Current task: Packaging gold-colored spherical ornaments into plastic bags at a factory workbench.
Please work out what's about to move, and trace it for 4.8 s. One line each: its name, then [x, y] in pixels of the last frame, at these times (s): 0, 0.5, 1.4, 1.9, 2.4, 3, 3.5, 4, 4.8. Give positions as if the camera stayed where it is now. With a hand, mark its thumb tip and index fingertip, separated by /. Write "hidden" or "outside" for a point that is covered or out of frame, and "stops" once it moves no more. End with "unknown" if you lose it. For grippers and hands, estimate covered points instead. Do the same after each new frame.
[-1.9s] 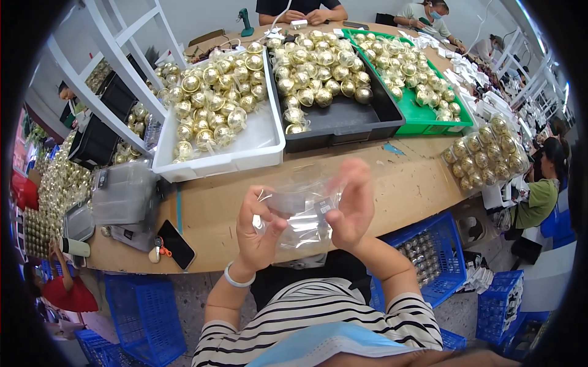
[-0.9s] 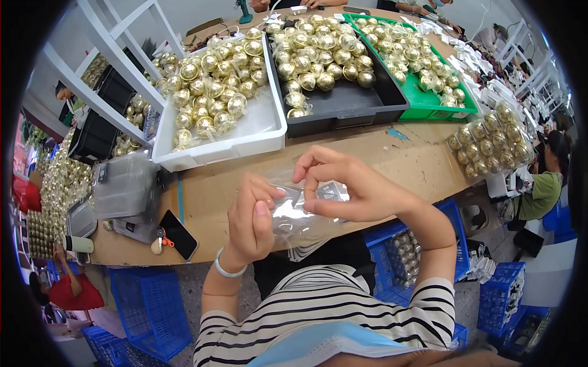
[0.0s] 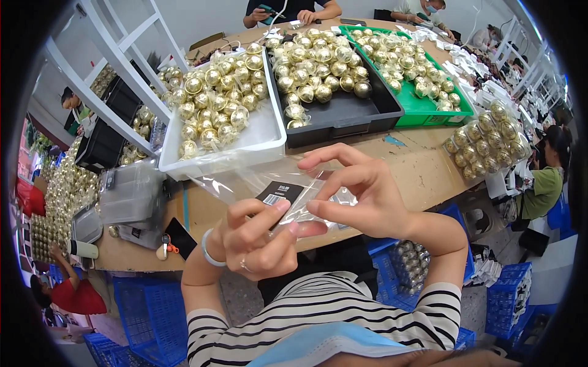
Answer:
clear plastic package with black label: [276, 195] [293, 205] [309, 207] [318, 197] [314, 202] [301, 202] [299, 202] [296, 203] [308, 200]
gold ball ornament with ribbon: hidden hidden [270, 101] [378, 164] [343, 214] [287, 196] [281, 195] stops
gold ball ornament with ribbon: hidden hidden hidden hidden hidden hidden hidden [337, 112] [290, 217]
left hand: [313, 222]/[278, 240] [323, 266]/[294, 257] [307, 229]/[300, 199] [307, 229]/[307, 199] [303, 230]/[295, 191] [306, 231]/[302, 193] stops
right hand: [313, 210]/[312, 203] [318, 226]/[293, 212] [269, 115]/[276, 90] [373, 178]/[380, 145] [351, 223]/[339, 200] [304, 202]/[298, 188] [262, 133]/[263, 113] [331, 131]/[335, 104] [308, 219]/[296, 206]

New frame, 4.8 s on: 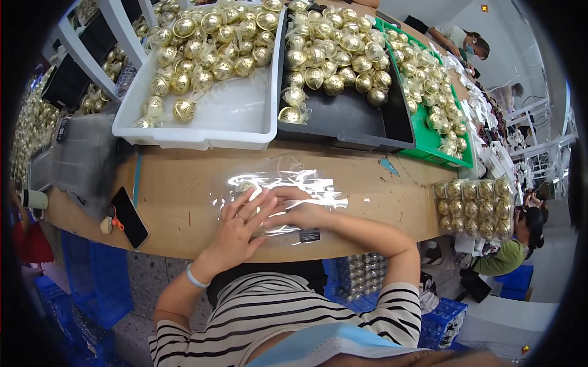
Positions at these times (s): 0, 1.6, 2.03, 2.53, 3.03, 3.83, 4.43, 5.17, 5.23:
gold ball ornament with ribbon: [294, 96] [283, 190] stops
gold ball ornament with ribbon: hidden [363, 82] [363, 82] [362, 100] [393, 159] [316, 210] [285, 215] stops
left hand: [263, 239]/[274, 201] [266, 232]/[292, 207] [263, 229]/[290, 205] [264, 231]/[291, 204] [266, 232]/[288, 203] [266, 233]/[287, 203] [262, 233]/[288, 211] [268, 234]/[293, 215] [266, 236]/[290, 216]
right hand: [271, 225]/[261, 204] [286, 208]/[285, 179] [365, 166]/[354, 151] [365, 95]/[365, 97] [384, 171]/[387, 135] [323, 222]/[308, 197] [295, 220]/[290, 203] [392, 92]/[398, 82] [391, 95]/[397, 85]

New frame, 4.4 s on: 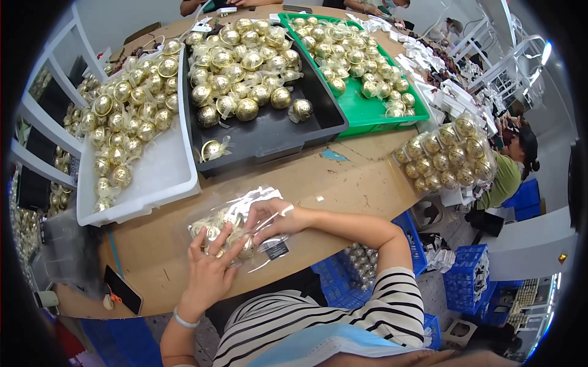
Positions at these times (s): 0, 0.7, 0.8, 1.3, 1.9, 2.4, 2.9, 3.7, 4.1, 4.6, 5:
clear plastic package with black label: [239, 231] [244, 230] [240, 231] [241, 230] [247, 230] [238, 234] [244, 230] [245, 231] [227, 227] [222, 261] [232, 262]
gold ball ornament with ribbon: [243, 245] [241, 245] [241, 245] [241, 245] [241, 245] [241, 245] [241, 245] [241, 245] [233, 256] [204, 269] [211, 267]
gold ball ornament with ribbon: hidden hidden hidden [302, 169] [299, 205] [254, 207] [256, 205] [256, 205] [217, 209] hidden hidden
gold ball ornament with ribbon: hidden hidden hidden [319, 159] [322, 178] [322, 178] [325, 184] [276, 227] [250, 229] [240, 266] [247, 262]
left hand: [233, 267]/[245, 240] [239, 266]/[251, 242] [238, 268]/[249, 244] [243, 265]/[248, 237] [248, 259]/[252, 226] [249, 259]/[260, 233] [249, 258]/[258, 229] [246, 259]/[259, 220] [259, 256]/[214, 233] [236, 285]/[209, 263] [236, 276]/[212, 267]
right hand: [256, 245]/[248, 231] [320, 78]/[322, 66] [319, 81]/[323, 69] [306, 175]/[304, 152] [297, 217]/[302, 189] [264, 220]/[262, 192] [325, 190]/[325, 169] [289, 229]/[275, 210] [277, 244]/[268, 219] [248, 278]/[232, 253] [227, 244]/[236, 232]

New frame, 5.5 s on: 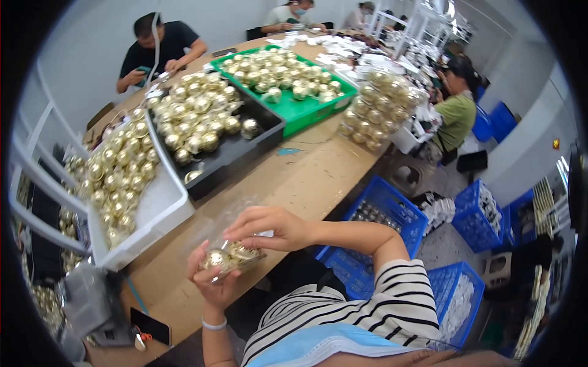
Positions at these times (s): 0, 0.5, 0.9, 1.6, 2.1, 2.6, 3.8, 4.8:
clear plastic package with black label: [230, 248] [230, 242] [223, 248] [204, 242] [221, 242] [279, 195] hidden hidden
clear plastic package with black label: hidden hidden hidden hidden hidden hidden [223, 232] [236, 237]
gold ball ornament with ribbon: [218, 262] [226, 254] [222, 259] hidden hidden hidden hidden hidden
left hand: [239, 272]/[215, 264] [216, 264]/[180, 256] [220, 262]/[201, 259] [211, 263]/[207, 274] [226, 263]/[210, 267] [266, 191]/[244, 168] [196, 206]/[197, 208] [261, 247]/[231, 224]
right hand: [248, 251]/[227, 235] [248, 258]/[227, 235] [249, 259]/[233, 240] [230, 240]/[228, 236] [236, 237]/[216, 219] [292, 198]/[285, 157] [246, 211]/[239, 191] [261, 235]/[263, 205]

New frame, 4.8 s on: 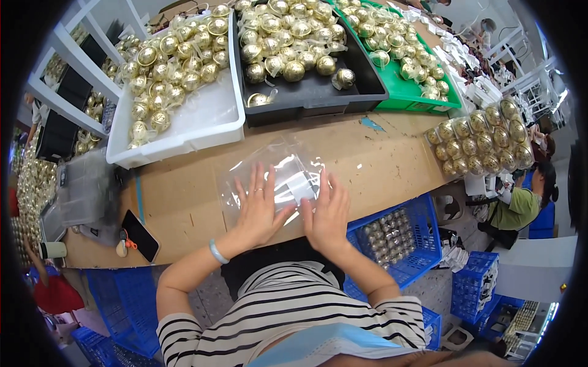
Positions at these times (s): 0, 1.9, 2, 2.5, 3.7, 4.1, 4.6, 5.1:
clear plastic package with black label: [274, 186] [257, 222] [258, 225] [245, 240] [239, 209] [254, 231] [231, 212] [249, 199]
left hand: [294, 209]/[274, 170] [215, 230]/[221, 225] [215, 233]/[222, 230] [256, 297]/[202, 273] [275, 264]/[254, 274] [269, 267]/[230, 261] [265, 240]/[221, 229] [257, 217]/[217, 199]
right hand: [300, 198]/[319, 169] [261, 231]/[265, 226] [266, 238]/[271, 227] [256, 255]/[258, 236] [274, 237]/[250, 228] [277, 274]/[246, 209] [258, 229]/[246, 190] [182, 105]/[184, 83]

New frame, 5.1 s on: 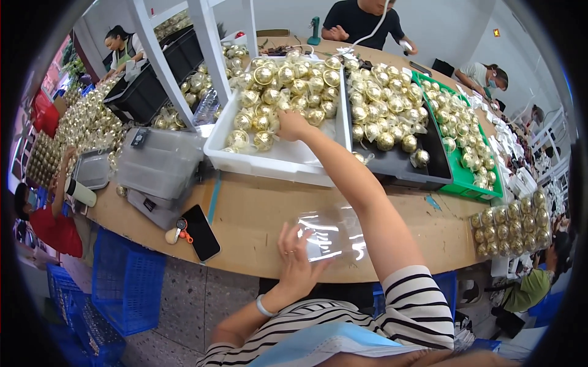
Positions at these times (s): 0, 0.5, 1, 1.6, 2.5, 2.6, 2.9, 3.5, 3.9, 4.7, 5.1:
clear plastic package with black label: [326, 237] [345, 232] [347, 229] [341, 227] [343, 228] [344, 228] [344, 228] [347, 231] [347, 226] [346, 227] [354, 230]
gold ball ornament with ribbon: [279, 125] [344, 144] [397, 221] [316, 222] stops
gold ball ornament with ribbon: hidden hidden hidden hidden [314, 120] [327, 120] [392, 171] [365, 247] [326, 249] hidden hidden
gold ball ornament with ribbon: hidden hidden hidden hidden hidden hidden hidden [385, 140] [385, 140] [384, 142] [422, 186]
left hand: [326, 254]/[301, 228] [330, 258]/[338, 228] [324, 258]/[333, 226] [321, 263]/[334, 230] [328, 264]/[344, 234] [328, 264]/[344, 234] [322, 264]/[336, 234] [321, 260]/[330, 225] [324, 263]/[338, 232] [329, 264]/[341, 235] [337, 260]/[351, 230]
right hand: [274, 134]/[280, 115] [342, 157]/[340, 133] [391, 236]/[399, 211] [327, 232]/[327, 218] [321, 131]/[318, 119] [329, 127]/[329, 119] [410, 162]/[392, 154] [372, 256]/[366, 232] [332, 252]/[332, 236] [378, 153]/[381, 133] [427, 196]/[419, 169]

